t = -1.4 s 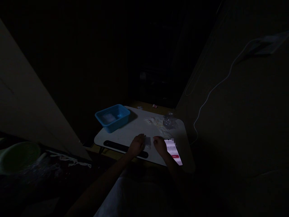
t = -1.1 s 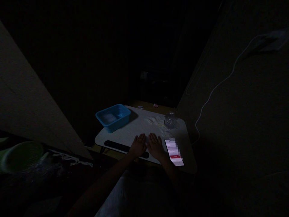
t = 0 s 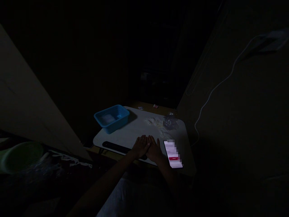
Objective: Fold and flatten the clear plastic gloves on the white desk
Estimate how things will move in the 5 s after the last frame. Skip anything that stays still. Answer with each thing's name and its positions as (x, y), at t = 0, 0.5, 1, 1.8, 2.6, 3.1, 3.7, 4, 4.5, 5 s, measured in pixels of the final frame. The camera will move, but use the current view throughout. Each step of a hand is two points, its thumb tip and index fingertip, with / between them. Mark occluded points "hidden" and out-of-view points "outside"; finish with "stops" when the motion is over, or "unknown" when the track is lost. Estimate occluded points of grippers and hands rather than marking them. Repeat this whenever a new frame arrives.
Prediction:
left hand: (149, 144)/(149, 138) (144, 145)/(144, 138) (142, 145)/(143, 138) (141, 146)/(142, 138) (142, 145)/(147, 139) (138, 143)/(140, 136) (145, 149)/(148, 140) (144, 147)/(144, 139) stops

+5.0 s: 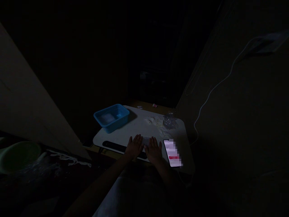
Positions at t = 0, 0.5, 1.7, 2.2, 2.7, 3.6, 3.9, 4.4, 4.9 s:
left hand: (142, 145)/(143, 137) (147, 146)/(149, 139) (142, 144)/(143, 136) (142, 144)/(142, 135) (143, 144)/(142, 135) (143, 137)/(142, 128) (144, 135)/(143, 135) (145, 138)/(144, 138) (145, 137)/(145, 139)
right hand: (145, 146)/(150, 138) (147, 146)/(149, 138) (146, 135)/(147, 134) (146, 137)/(147, 138) unknown

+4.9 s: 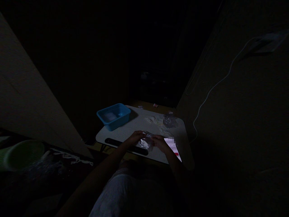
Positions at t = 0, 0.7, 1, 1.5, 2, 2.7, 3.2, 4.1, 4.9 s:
left hand: (146, 135)/(145, 137) (146, 132)/(144, 136) (146, 132)/(145, 136) (145, 136)/(145, 137) (142, 138)/(145, 140) (148, 142)/(149, 135) (147, 145)/(147, 138) (153, 144)/(151, 137) (146, 143)/(147, 136)
right hand: (151, 137)/(150, 138) (150, 141)/(150, 142) (151, 139)/(150, 140) (152, 138)/(151, 137) (153, 137)/(153, 134) (150, 142)/(149, 134) (149, 145)/(149, 136) stops

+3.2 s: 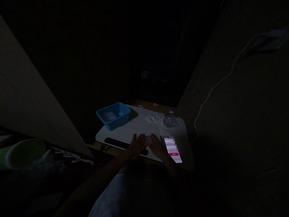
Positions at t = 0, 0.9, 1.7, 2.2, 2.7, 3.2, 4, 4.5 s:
left hand: (147, 144)/(147, 137) (153, 143)/(151, 137) (146, 143)/(147, 135) (146, 143)/(147, 135) (147, 143)/(147, 135) (147, 143)/(147, 134) (143, 131)/(143, 134) (141, 132)/(141, 132)

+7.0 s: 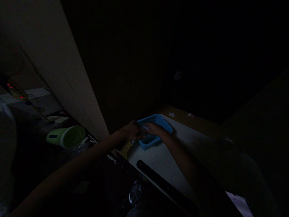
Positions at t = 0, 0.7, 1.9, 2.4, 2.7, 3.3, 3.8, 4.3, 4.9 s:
clear plastic glove: hidden hidden (227, 154) (231, 159) (223, 174) (193, 165) (191, 168) (186, 170) (189, 173)
left hand: (145, 138)/(136, 138) (141, 124)/(140, 125) (189, 163)/(190, 159) (190, 164)/(190, 160) unknown
right hand: (147, 133)/(143, 127) (163, 119)/(160, 116) (230, 169)/(226, 162) (227, 170)/(223, 171) (200, 179)/(196, 179) (215, 180)/(211, 168) (207, 174)/(204, 174) (197, 200)/(194, 198) (206, 193)/(198, 187)

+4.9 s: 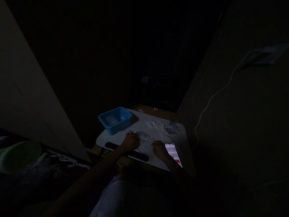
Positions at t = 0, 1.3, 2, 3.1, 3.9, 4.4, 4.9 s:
left hand: (139, 144)/(139, 141) (137, 147)/(141, 141) (135, 149)/(140, 142) (137, 148)/(140, 140) (136, 147)/(137, 139) (135, 144)/(136, 139) (143, 143)/(144, 136)
right hand: (154, 148)/(151, 147) (157, 145)/(156, 143) (153, 142)/(156, 137) (144, 144)/(143, 137) (144, 142)/(142, 136) (145, 142)/(145, 136) (145, 143)/(145, 136)

